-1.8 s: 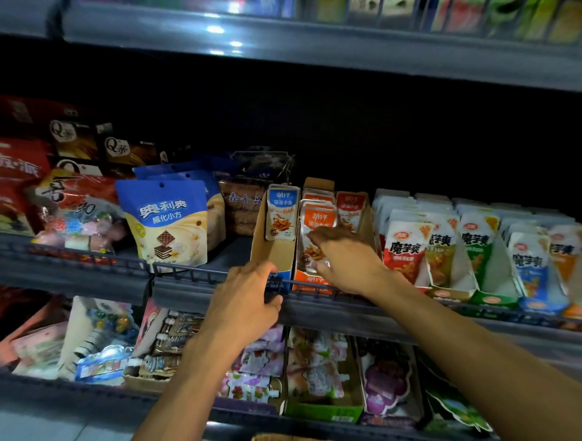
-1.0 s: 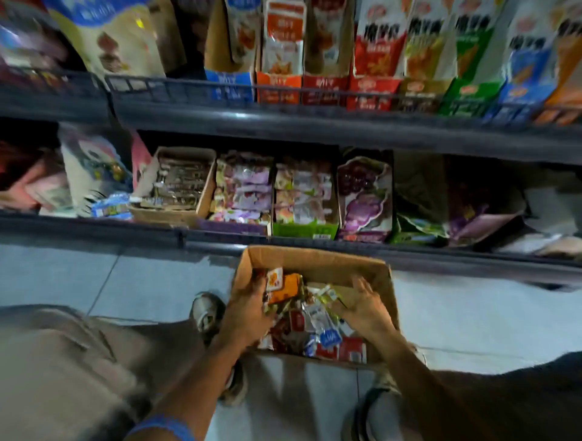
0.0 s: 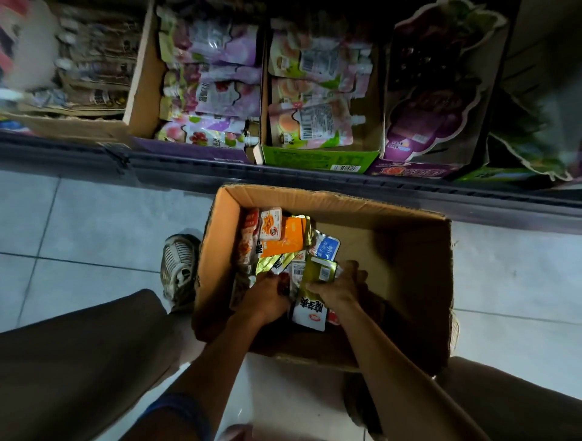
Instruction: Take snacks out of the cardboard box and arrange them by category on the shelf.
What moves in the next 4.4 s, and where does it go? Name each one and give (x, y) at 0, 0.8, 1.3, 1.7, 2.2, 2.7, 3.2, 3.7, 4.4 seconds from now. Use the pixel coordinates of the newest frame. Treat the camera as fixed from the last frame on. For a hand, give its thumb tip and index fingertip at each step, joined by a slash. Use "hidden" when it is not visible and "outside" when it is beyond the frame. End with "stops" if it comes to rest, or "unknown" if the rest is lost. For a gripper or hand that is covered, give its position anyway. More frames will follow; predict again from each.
gold and white konjac snack packet: (315, 291) (323, 268) (363, 257) (405, 269) (411, 253) (349, 280) (349, 285) (407, 229) hidden
blue and white fish snack packet: hidden hidden (339, 283) (375, 290) (364, 282) (319, 304) (315, 290) (326, 252) hidden
left hand: (293, 293)/(287, 274) (297, 302)/(306, 298) (277, 281)/(288, 278) (340, 273)/(324, 221) (336, 294)/(331, 262) (332, 299)/(332, 283) (341, 285)/(327, 264) (378, 235)/(362, 199) unknown
right hand: (306, 285)/(345, 273) (302, 269)/(312, 269) (342, 263)/(350, 258) (373, 271)/(379, 259) (368, 257)/(370, 242) (324, 293)/(345, 252) (338, 293)/(336, 255) (393, 221)/(423, 178) unknown

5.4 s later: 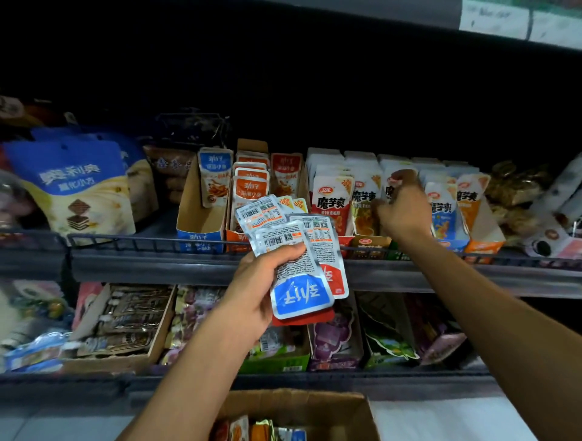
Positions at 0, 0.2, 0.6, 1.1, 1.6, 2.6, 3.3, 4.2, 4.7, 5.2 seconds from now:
blue and white fish snack packet: (292, 271) (283, 267) (265, 271) (249, 244) (215, 151) (213, 167) stops
red and white fish snack packet: (326, 256) (315, 247) (279, 260) (232, 278) (173, 242) (178, 256) (283, 151) (281, 176) (279, 156) hidden
red and white fish snack packet: (260, 216) (240, 214) (208, 224) (171, 233) (117, 199) (127, 209) (168, 207) (180, 204) (226, 209) (226, 206)
red and white konjac snack packet: hidden hidden hidden hidden hidden (154, 193) (206, 223) (215, 223) (228, 246) (209, 219)
red and white konjac snack packet: hidden hidden hidden hidden hidden hidden (224, 257) (229, 255) (234, 272) (224, 261)
left hand: (307, 254)/(301, 241) (296, 245)/(290, 231) (274, 247)/(268, 231) (197, 224)/(223, 231) (142, 194)/(155, 198) (165, 201)/(188, 206) (203, 197)/(208, 203) (213, 195)/(219, 203) (246, 215)/(233, 207) (231, 203)/(233, 203)
right hand: (377, 198)/(390, 184) (345, 221)/(343, 211) (265, 318)/(266, 237) (270, 240)/(263, 242) (228, 130)/(231, 128) (219, 284)/(179, 257) (285, 128)/(287, 123) (283, 151)/(284, 140) (218, 188)/(227, 149) (254, 198)/(236, 185)

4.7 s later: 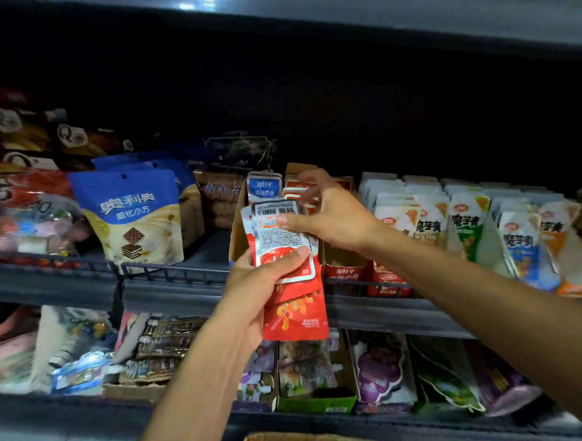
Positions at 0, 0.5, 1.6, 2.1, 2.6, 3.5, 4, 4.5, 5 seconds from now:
red and white fish snack packet: (282, 241) (283, 239) (335, 198) (332, 209) (348, 199) stops
red and white konjac snack packet: (291, 287) (272, 258) (270, 241) (274, 242) (328, 245) (422, 222) (411, 228) (411, 228) hidden
red and white konjac snack packet: (296, 316) (285, 305) (293, 297) (294, 302) (327, 321) (376, 304) (379, 301) (448, 225) (414, 239)
red and white konjac snack packet: hidden hidden hidden hidden (298, 223) (331, 238) (333, 238) (345, 267) (347, 269)
left hand: (312, 253)/(291, 240) (298, 241)/(294, 236) (303, 249)/(286, 236) (312, 252)/(294, 237) (342, 259)/(325, 239) (359, 266)/(339, 241) (365, 264)/(342, 241) (341, 249)/(333, 239) (343, 253)/(335, 243)
right hand: (278, 221)/(287, 177) (316, 232)/(297, 217) (337, 171)/(338, 170) (311, 173)/(319, 173) (331, 223)/(343, 210) (420, 224)/(424, 220) (388, 264)/(394, 257) (434, 235)/(438, 222) (416, 240)/(415, 238)

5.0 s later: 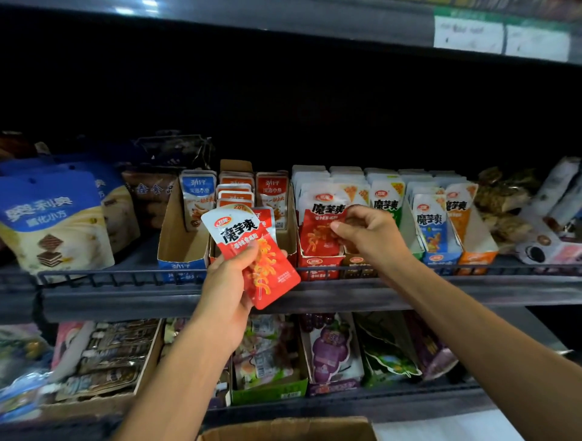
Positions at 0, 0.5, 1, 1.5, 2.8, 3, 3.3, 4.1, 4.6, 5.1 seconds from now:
red and white konjac snack packet: (323, 223) (315, 204) (315, 204) hidden hidden hidden hidden hidden hidden hidden
red and white konjac snack packet: (251, 255) (316, 247) (312, 272) (305, 263) (318, 220) (318, 220) hidden hidden hidden hidden
red and white konjac snack packet: hidden (264, 249) (272, 253) (262, 250) (273, 261) (278, 264) (323, 224) (327, 230) stops
red and white fish snack packet: (266, 221) (292, 221) (291, 219) (290, 217) (242, 256) (247, 256) (263, 254) (286, 267) (275, 249) (277, 173)
left hand: (263, 242)/(259, 233) (284, 249)/(284, 241) (300, 268)/(290, 255) (288, 257)/(284, 247) (288, 258)/(276, 242) (287, 263)/(280, 245) (263, 253)/(271, 246) (281, 263)/(293, 267) (268, 254)/(274, 238) (253, 271)/(246, 237)
right hand: (334, 225)/(334, 223) (319, 252)/(325, 241) (321, 231)/(323, 240) (309, 238)/(309, 249) (308, 225)/(317, 234) (277, 249)/(286, 239) (333, 207)/(341, 199) (329, 227)/(339, 217) (304, 214)/(309, 192) (271, 144)/(270, 143)

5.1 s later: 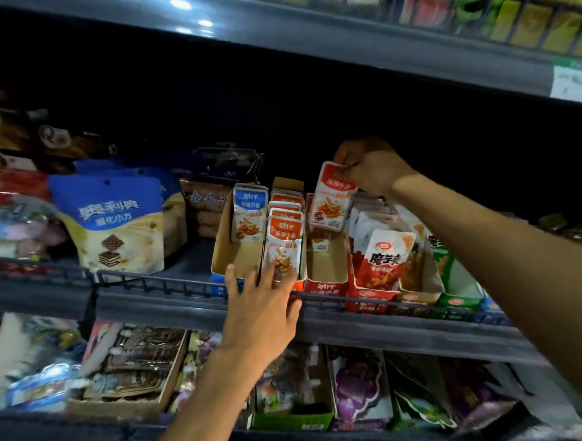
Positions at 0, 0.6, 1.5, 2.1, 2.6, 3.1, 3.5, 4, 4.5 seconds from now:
red and white fish snack packet: (332, 196) (321, 227) stops
orange and white konjac snack packet: hidden hidden outside outside outside outside outside outside (316, 425)
bunch of yellow-green snack packets: hidden hidden hidden outside outside outside outside outside (352, 421)
left hand: (304, 295)/(299, 259) (304, 299)/(299, 258) outside/(267, 438) outside outside outside outside outside outside/(322, 424)
right hand: (333, 169)/(332, 167) (321, 201)/(320, 180) outside outside outside outside outside outside outside/(338, 408)

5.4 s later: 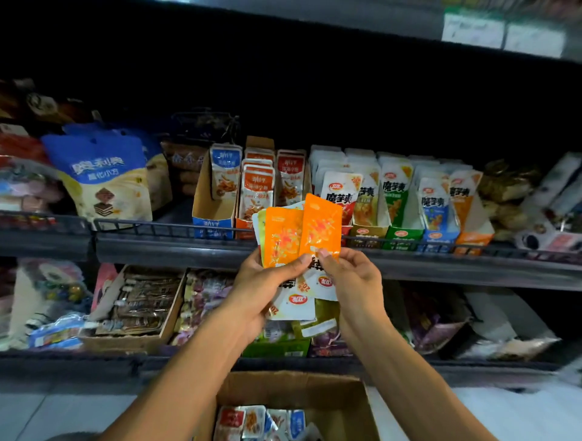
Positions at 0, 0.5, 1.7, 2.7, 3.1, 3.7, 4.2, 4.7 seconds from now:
orange and white konjac snack packet: (320, 244) (399, 244) (466, 200) (481, 217) (481, 217) hidden hidden hidden
orange and white konjac snack packet: (286, 259) (335, 258) (378, 240) (484, 184) (481, 188) (476, 192) stops
gold and white konjac snack packet: (318, 320) (364, 291) (405, 274) (381, 271) (388, 270) (383, 262) (375, 256) (424, 249)
bunch of yellow-green snack packets: (261, 232) (363, 240) (409, 226) (407, 248) (418, 245) (410, 240) (403, 236) (375, 257)
left hand: (313, 262)/(300, 246) (353, 260)/(340, 247) (396, 248)/(378, 232) (401, 255)/(380, 242) (407, 259)/(391, 243) (403, 247)/(384, 235) (369, 230)/(381, 235) (372, 243)/(375, 233)
right hand: (323, 248)/(328, 252) (397, 254)/(406, 246) (467, 179)/(478, 161) (509, 191)/(510, 190) (494, 162)/(491, 147) (437, 214)/(439, 214) (366, 278)/(390, 258) (420, 254)/(416, 245)

